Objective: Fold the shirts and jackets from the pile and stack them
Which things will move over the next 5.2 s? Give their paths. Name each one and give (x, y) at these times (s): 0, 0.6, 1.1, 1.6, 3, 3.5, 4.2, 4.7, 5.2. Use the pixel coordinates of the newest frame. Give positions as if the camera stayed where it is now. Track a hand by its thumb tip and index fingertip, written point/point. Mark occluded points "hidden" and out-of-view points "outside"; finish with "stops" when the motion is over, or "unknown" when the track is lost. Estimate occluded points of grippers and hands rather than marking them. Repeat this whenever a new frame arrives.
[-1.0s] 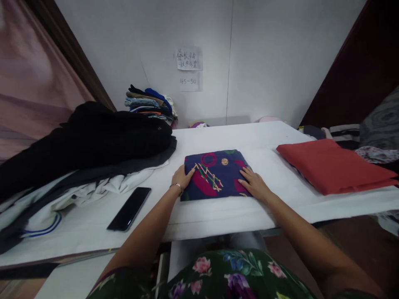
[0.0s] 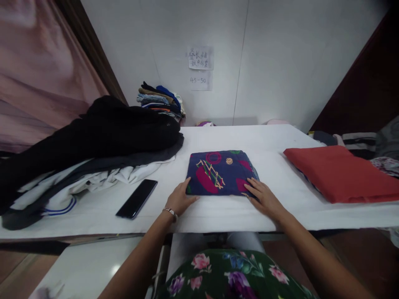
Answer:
folded navy patterned garment: (221, 173) (221, 172) (219, 171) (222, 169) (220, 179) (222, 179) (220, 161) (229, 165) (230, 172)
left hand: (196, 195)/(190, 177) (185, 196)/(188, 179) (196, 171)/(197, 174) (196, 169)/(199, 170) (209, 175)/(202, 165) (195, 167)/(189, 164) (193, 147)/(192, 147) (198, 174)/(203, 177) (204, 172)/(208, 167)
right hand: (250, 196)/(243, 185) (256, 196)/(245, 188) (253, 198)/(246, 185) (236, 201)/(229, 195) (226, 165)/(227, 158) (242, 160)/(246, 154) (247, 151)/(244, 147) (257, 165)/(257, 165) (256, 165)/(250, 156)

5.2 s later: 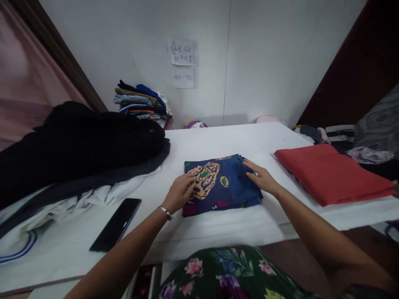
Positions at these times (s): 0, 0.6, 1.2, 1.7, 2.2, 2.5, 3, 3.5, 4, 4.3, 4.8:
left hand: (193, 186)/(198, 180) (221, 167)/(223, 165) (240, 160)/(247, 158) (241, 159)/(244, 157) (241, 156)/(245, 157) (239, 157)/(243, 158) (238, 160)/(243, 159) (248, 159)/(245, 159) (248, 157)/(248, 154) (244, 171)/(244, 164) (249, 190)/(251, 180)
right hand: (248, 174)/(242, 163) (251, 180)/(256, 170) (257, 185)/(259, 169) (256, 185)/(258, 173) (256, 186)/(255, 175) (260, 175)/(256, 173) (253, 181)/(255, 184) (254, 182)/(256, 184) (253, 183)/(253, 178) (255, 183)/(253, 179) (264, 188)/(258, 181)

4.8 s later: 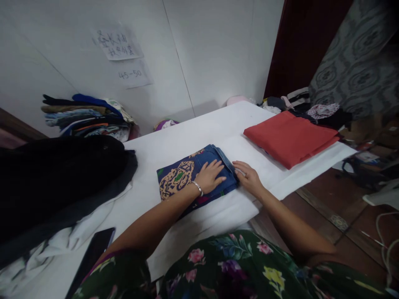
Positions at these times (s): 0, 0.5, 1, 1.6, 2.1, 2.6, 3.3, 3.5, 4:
folded navy patterned garment: (194, 176) (195, 175) (199, 179) (202, 179) (200, 178) (199, 179) (196, 179) stops
left hand: (224, 178)/(225, 167) (215, 185)/(212, 172) (200, 188)/(193, 174) unknown
right hand: (236, 171)/(230, 167) (230, 165)/(225, 156) (206, 161)/(208, 151) (214, 151)/(208, 150) (214, 148)/(209, 146) (199, 157)/(196, 150) (198, 185)/(193, 175) (213, 171)/(207, 164) (235, 178)/(222, 173)

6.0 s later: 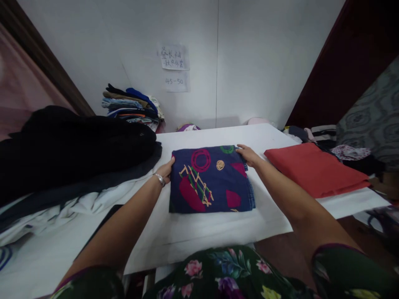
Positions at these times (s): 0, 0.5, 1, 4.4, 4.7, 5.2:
folded navy patterned garment: (210, 179) (208, 182) (209, 180) (250, 143) stops
left hand: (177, 156)/(182, 162) (177, 174)/(178, 178) (186, 177)/(185, 175) (232, 170)/(229, 170) (201, 172)/(200, 172) (120, 170)/(120, 164)
right hand: (234, 150)/(235, 145) (239, 168)/(242, 164) (235, 176)/(233, 166) (279, 155)/(279, 156) (252, 177)/(246, 175) (210, 212)/(201, 205)

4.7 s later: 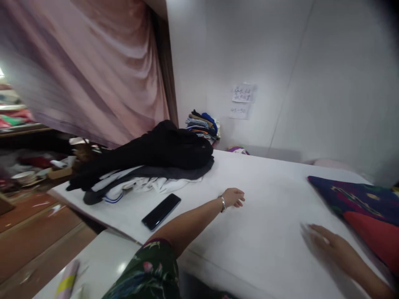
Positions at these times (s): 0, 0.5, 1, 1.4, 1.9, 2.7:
black buttoned jacket: (156, 151) (156, 151) (153, 155) (149, 152) (137, 151) (197, 179)
left hand: (245, 196)/(244, 195) (185, 167)/(186, 163) (192, 165)/(194, 153) (189, 153)/(187, 156) (184, 124)/(184, 131) (291, 150)/(284, 158)
right hand: (314, 235)/(303, 228) (243, 246)/(237, 232) (237, 242)/(231, 227) (237, 238)/(230, 225) (238, 238)/(230, 227) (281, 212)/(272, 206)

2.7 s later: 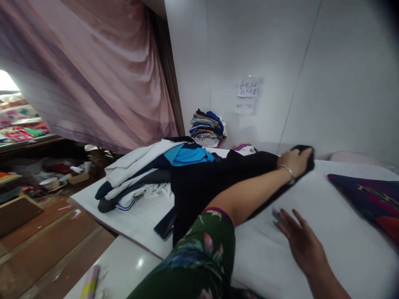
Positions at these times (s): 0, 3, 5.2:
black buttoned jacket: (209, 184) (245, 207) (265, 228)
left hand: (314, 149)/(304, 157) (227, 150)/(216, 145) (237, 224)/(236, 213)
right hand: (304, 220)/(293, 211) (300, 167)/(309, 161) unknown

